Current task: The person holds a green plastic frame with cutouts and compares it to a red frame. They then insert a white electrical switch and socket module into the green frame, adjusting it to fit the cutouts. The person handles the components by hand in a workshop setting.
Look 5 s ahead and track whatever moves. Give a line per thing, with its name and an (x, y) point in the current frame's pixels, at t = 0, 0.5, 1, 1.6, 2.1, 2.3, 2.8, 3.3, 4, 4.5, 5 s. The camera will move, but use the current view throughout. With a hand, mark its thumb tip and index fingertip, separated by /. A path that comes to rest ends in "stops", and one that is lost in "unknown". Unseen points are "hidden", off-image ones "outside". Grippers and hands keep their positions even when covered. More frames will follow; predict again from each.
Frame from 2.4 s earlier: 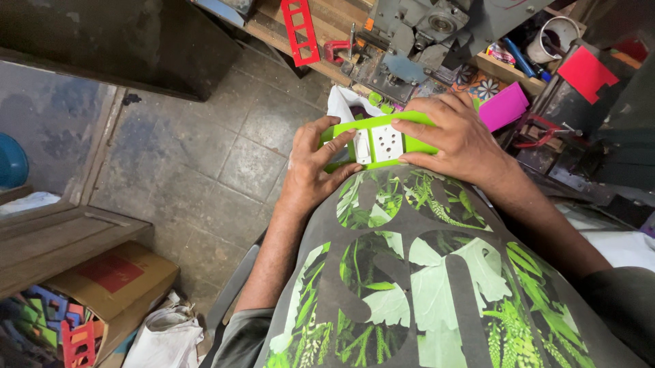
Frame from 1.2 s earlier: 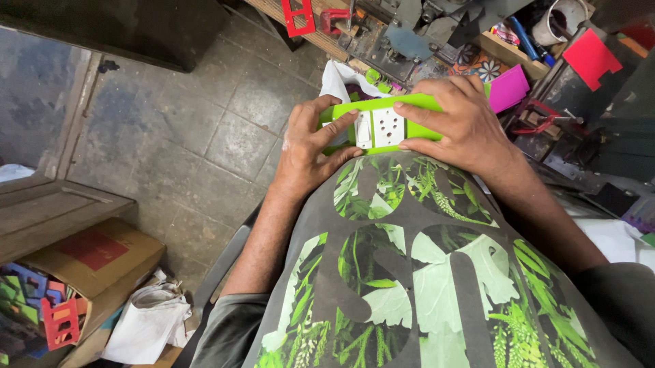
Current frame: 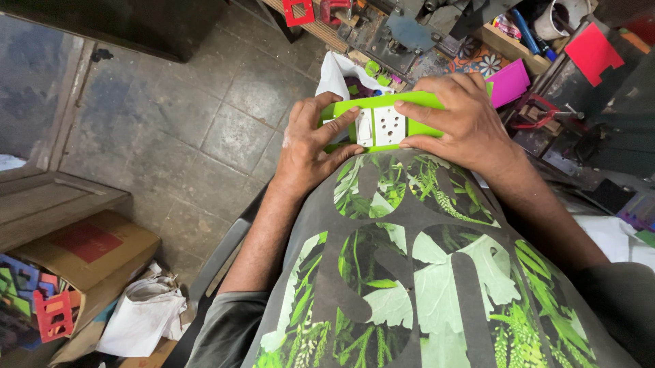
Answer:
green plastic frame with three cutouts: (405, 121) (406, 121) (406, 120) (407, 119) (405, 119) (405, 115) (407, 108) stops
white electrical switch: (364, 127) (366, 127) (364, 128) (365, 127) (363, 125) (362, 120) (361, 114) stops
white electrical socket module: (390, 126) (390, 125) (390, 124) (391, 124) (390, 122) (390, 118) (390, 111) stops
left hand: (361, 154)/(356, 109) (362, 155)/(357, 110) (361, 154)/(355, 109) (362, 153)/(355, 109) (361, 152)/(354, 106) (357, 152)/(351, 103) (338, 154)/(340, 78) (342, 146)/(341, 82) stops
right hand: (408, 151)/(400, 109) (408, 151)/(400, 109) (409, 148)/(402, 106) (409, 148)/(402, 106) (409, 146)/(401, 104) (410, 145)/(401, 97) (414, 143)/(409, 78) (408, 134)/(402, 90) stops

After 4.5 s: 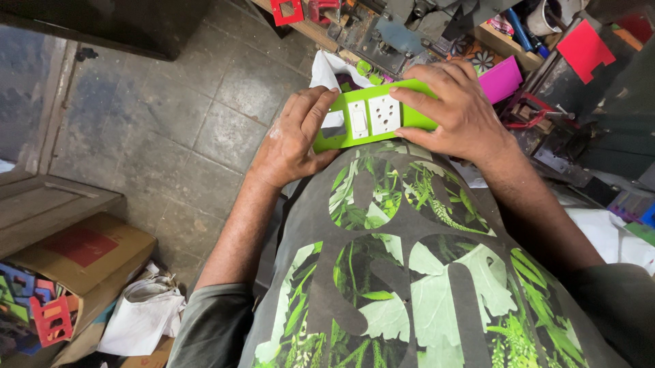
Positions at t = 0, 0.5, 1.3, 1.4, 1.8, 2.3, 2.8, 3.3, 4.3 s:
left hand: (336, 152)/(335, 90) (338, 152)/(336, 90) (336, 159)/(345, 109) (336, 159)/(344, 113) (337, 159)/(349, 121) (336, 160)/(350, 126) (335, 161)/(349, 129) (340, 160)/(350, 133) (340, 155)/(335, 111)

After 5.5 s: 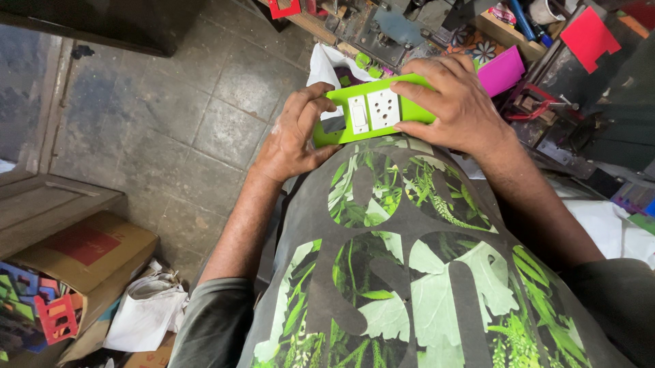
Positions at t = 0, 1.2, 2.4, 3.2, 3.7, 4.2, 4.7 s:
green plastic frame with three cutouts: (399, 105) (399, 105) (353, 96) (403, 98) (494, 183) (504, 198) (488, 157)
white electrical switch: (358, 114) (358, 115) (319, 88) (345, 115) (432, 101) hidden hidden
white electrical socket module: (384, 108) (384, 109) (339, 94) (334, 118) (431, 103) hidden hidden
left hand: (338, 148)/(332, 105) (338, 149)/(332, 106) (268, 101)/(292, 94) (333, 97)/(346, 99) (442, 82)/(443, 87) outside/(472, 8) (385, 122)/(385, 127)
right hand: (402, 131)/(398, 89) (402, 131)/(397, 89) (397, 99)/(392, 89) (434, 139)/(441, 126) (507, 210)/(514, 202) (518, 219)/(524, 213) (526, 185)/(523, 182)

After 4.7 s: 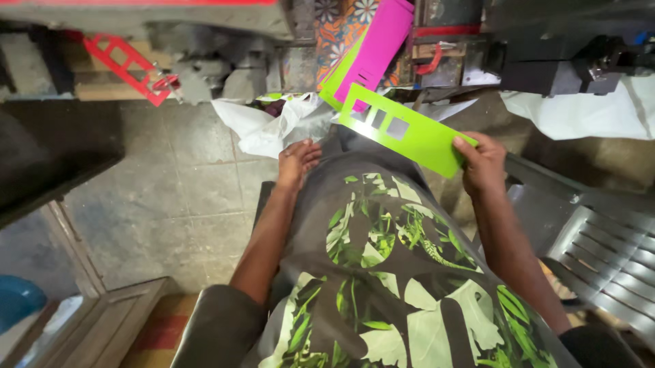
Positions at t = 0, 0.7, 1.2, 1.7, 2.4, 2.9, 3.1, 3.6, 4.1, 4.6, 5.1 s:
green plastic frame with three cutouts: (408, 131) (270, 163) (242, 150) (236, 150) (197, 171) (207, 185) (208, 185) (212, 184) (213, 184) (215, 183) (217, 179)
left hand: (305, 140)/(312, 140) (179, 173)/(200, 154) (169, 180)/(176, 168) (156, 181)/(167, 163) (162, 166)/(173, 164) (172, 176)/(185, 173) (173, 176)/(185, 172) (177, 175)/(190, 171) (177, 175)/(190, 173) (178, 174)/(192, 173) (176, 173)/(191, 166)
right hand: (456, 143)/(454, 138) (324, 150)/(318, 141) (289, 113)/(285, 98) (287, 111)/(283, 99) (246, 165)/(240, 156) (214, 134)/(156, 128) (217, 133)/(163, 129) (227, 152)/(179, 147) (238, 169)/(192, 168) (255, 186)/(214, 182) (200, 156)/(171, 150)

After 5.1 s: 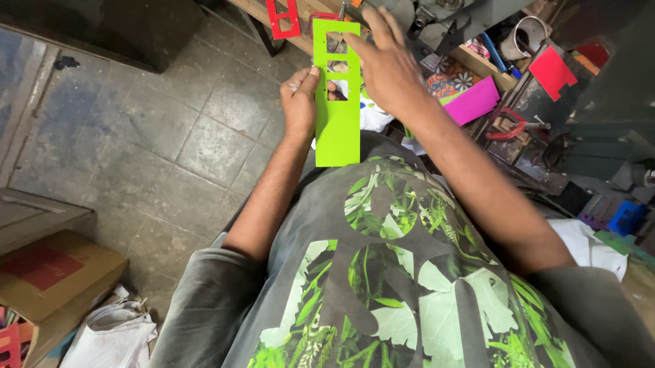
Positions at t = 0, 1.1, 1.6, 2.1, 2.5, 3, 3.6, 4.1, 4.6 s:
green plastic frame with three cutouts: (338, 98) (335, 105) (336, 107) (330, 94) (321, 90) (315, 84) stops
left hand: (314, 69)/(326, 74) (311, 76)/(323, 83) (310, 80)/(321, 86) (322, 62)/(329, 68) (269, 47)/(263, 39) (262, 89)/(262, 85) stops
right hand: (363, 61)/(350, 39) (349, 102)/(322, 76) (352, 120)/(325, 102) (360, 56)/(367, 11) (359, 68)/(359, 60) (359, 66)/(358, 61) (359, 66)/(359, 62) (363, 66)/(358, 60) (364, 66)/(357, 56)

